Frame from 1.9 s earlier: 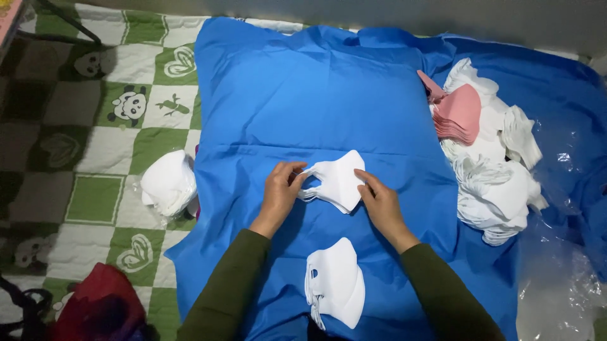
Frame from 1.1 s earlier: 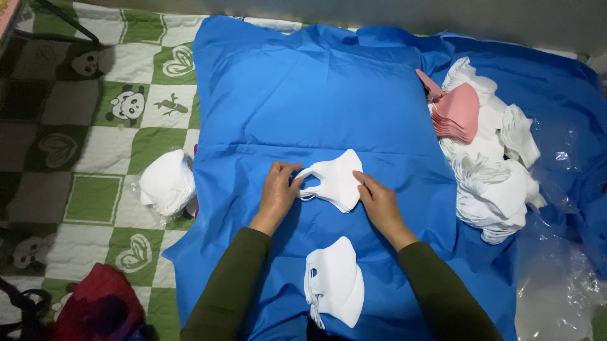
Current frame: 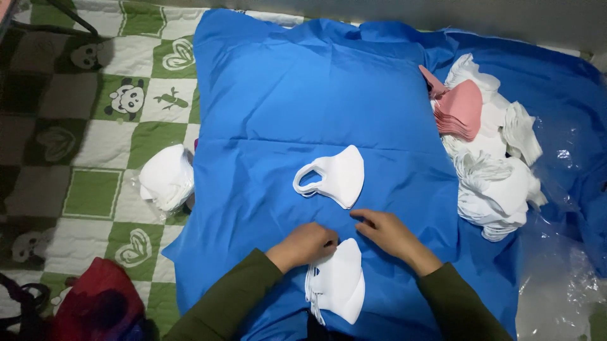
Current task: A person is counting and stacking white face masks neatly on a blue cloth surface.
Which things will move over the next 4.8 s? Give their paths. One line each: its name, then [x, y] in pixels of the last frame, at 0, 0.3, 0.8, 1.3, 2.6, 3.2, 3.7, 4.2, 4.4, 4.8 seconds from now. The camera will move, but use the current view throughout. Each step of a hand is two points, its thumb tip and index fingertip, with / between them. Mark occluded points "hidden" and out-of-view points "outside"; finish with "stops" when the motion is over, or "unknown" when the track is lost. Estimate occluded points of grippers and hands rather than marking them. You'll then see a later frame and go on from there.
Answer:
white face mask: [338, 271] [346, 256] [346, 206] [347, 175] [340, 179] stops
left hand: [333, 248]/[333, 244] [336, 238]/[337, 239] [326, 210]/[325, 191] [302, 181]/[300, 173] [304, 180]/[306, 176] [338, 249]/[332, 241] [331, 247]/[331, 246] [331, 245]/[329, 247] [332, 246]/[329, 248] [336, 252]/[338, 247]
right hand: [360, 224]/[352, 213] [360, 220]/[349, 218] [369, 213]/[368, 195] [373, 183]/[375, 158] [359, 187]/[358, 170] [372, 202]/[367, 189] [361, 215]/[351, 204] [368, 234]/[352, 231] [368, 236]/[349, 228] [359, 252]/[340, 222]

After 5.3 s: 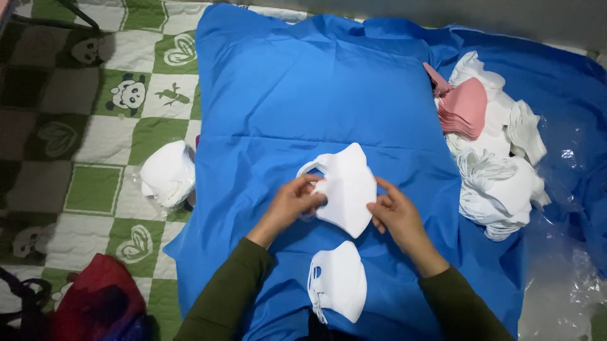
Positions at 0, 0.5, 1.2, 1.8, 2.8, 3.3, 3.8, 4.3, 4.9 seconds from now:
white face mask: [345, 199] [346, 170] [342, 172] [343, 167] [343, 167] hidden hidden hidden hidden
white face mask: [340, 277] [340, 277] [340, 277] [340, 277] [343, 210] [356, 164] [343, 168] stops
left hand: [323, 199]/[321, 180] [302, 173]/[303, 161] [302, 178]/[307, 170] [338, 224]/[333, 224] [326, 206]/[327, 195] [313, 170]/[314, 161] [303, 172]/[309, 166] [304, 176]/[298, 160] [334, 196]/[335, 187]
right hand: [371, 206]/[374, 180] [368, 172]/[365, 157] [358, 175]/[359, 158] [376, 177]/[376, 158] [362, 221]/[362, 191] [371, 177]/[381, 146] [356, 179]/[360, 158] [355, 180]/[359, 161] [374, 173]/[377, 156]

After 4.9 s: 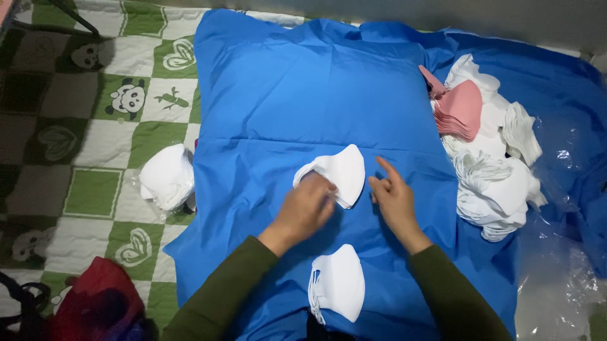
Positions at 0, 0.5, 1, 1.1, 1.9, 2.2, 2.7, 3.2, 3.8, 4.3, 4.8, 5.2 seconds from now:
white face mask: [340, 280] [341, 286] [340, 235] [339, 224] [347, 175] [344, 178] [342, 178] stops
white face mask: hidden hidden [347, 285] [347, 285] [347, 285] [347, 285] [347, 285] [347, 285] [347, 285] [349, 283] [335, 258] [336, 205]
left hand: [334, 201]/[335, 193] [333, 265]/[326, 262] [326, 220]/[328, 218] [324, 212]/[325, 208] [304, 180]/[307, 176] [303, 180]/[306, 177] [309, 183]/[303, 163] [305, 181]/[300, 165] [324, 195]/[320, 180] [339, 272]/[336, 257] [332, 248]/[344, 240] [321, 199]/[323, 186]
right hand: [374, 180]/[376, 162] [369, 208]/[361, 197] [354, 229]/[351, 208] [357, 228]/[355, 204] [371, 182]/[374, 159] [367, 185]/[369, 165] [364, 185]/[364, 167] [360, 187]/[361, 170] [373, 189]/[373, 169] [372, 201]/[366, 189] [367, 200]/[361, 199] [359, 212]/[355, 188]

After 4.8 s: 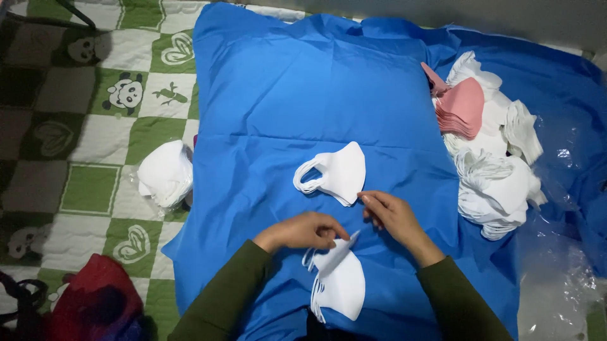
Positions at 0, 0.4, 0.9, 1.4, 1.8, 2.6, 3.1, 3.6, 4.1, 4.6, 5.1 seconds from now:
white face mask: [334, 255] [334, 202] [350, 177] [343, 173] [341, 173] [335, 168] stops
white face mask: [342, 287] [342, 287] [342, 287] [342, 287] [342, 287] [342, 287] [346, 291] [347, 291] [346, 243] [343, 224] [357, 181]
white face mask: hidden hidden hidden hidden hidden hidden hidden hidden [349, 273] [346, 260] [346, 260]
left hand: [331, 245]/[343, 237] [320, 196]/[322, 182] [311, 181]/[311, 162] [304, 179]/[311, 172] [304, 181]/[308, 175] [323, 190]/[316, 183] [340, 281]/[342, 261] [350, 291]/[360, 257] [335, 233]/[343, 220] [324, 210]/[325, 208] [312, 183]/[317, 165]
right hand: [366, 197]/[360, 195] [358, 209]/[354, 184] [374, 184]/[378, 161] [367, 180]/[369, 161] [365, 178]/[360, 162] [371, 178]/[370, 160] [376, 195]/[369, 182] [361, 211]/[354, 200] [361, 212]/[354, 202] [363, 214]/[352, 205] [375, 197]/[382, 168]

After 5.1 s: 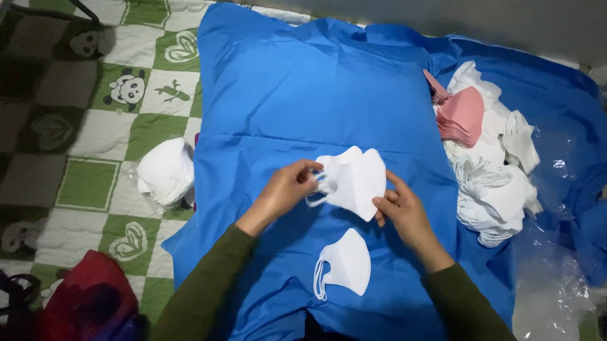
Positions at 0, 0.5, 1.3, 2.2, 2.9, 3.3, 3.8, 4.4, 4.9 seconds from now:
white face mask: [358, 184] [347, 175] [343, 176] [345, 175] [345, 175] [345, 175] [345, 175] hidden hidden
white face mask: [347, 261] [347, 261] [347, 261] [347, 261] [350, 242] [344, 247] [346, 229] [349, 173] [346, 175]
left hand: [314, 185]/[319, 166] [308, 169]/[314, 157] [304, 173]/[304, 161] [332, 234]/[333, 232] [338, 230]/[339, 217] [339, 243]/[338, 231] [333, 226]/[333, 223] [308, 175]/[305, 164] [306, 175]/[306, 166]
right hand: [376, 200]/[383, 171] [365, 188]/[367, 164] [360, 189]/[358, 168] [373, 222]/[379, 227] [364, 225]/[362, 218] [363, 241]/[364, 237] [366, 229]/[364, 207] [373, 179]/[376, 158] [368, 179]/[362, 166]

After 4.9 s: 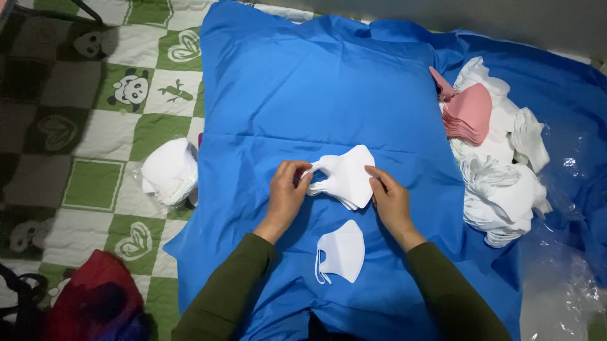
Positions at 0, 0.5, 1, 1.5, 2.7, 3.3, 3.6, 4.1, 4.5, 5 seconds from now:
stack of white face masks: [348, 180] [348, 180] [348, 180] [348, 180] [348, 180] [347, 179] [346, 178] [342, 203] [337, 204] [339, 208]
white face mask: [342, 251] [342, 251] [342, 251] [343, 262] [353, 179] [348, 179] [346, 178] hidden hidden hidden
left hand: [311, 176]/[310, 167] [307, 179]/[310, 172] [313, 173]/[307, 167] [344, 230]/[331, 230] [310, 176]/[311, 162] [309, 183]/[305, 159] [319, 182]/[304, 155] [344, 221]/[340, 176] [336, 211]/[340, 183] [338, 214]/[343, 187]
right hand: [373, 179]/[367, 167] [366, 182]/[362, 169] [374, 204]/[373, 202] [356, 249]/[359, 250] [375, 173]/[373, 169] [372, 173]/[371, 169] [361, 176]/[379, 164] [352, 210]/[360, 196] [349, 218]/[357, 192] [353, 225]/[381, 185]

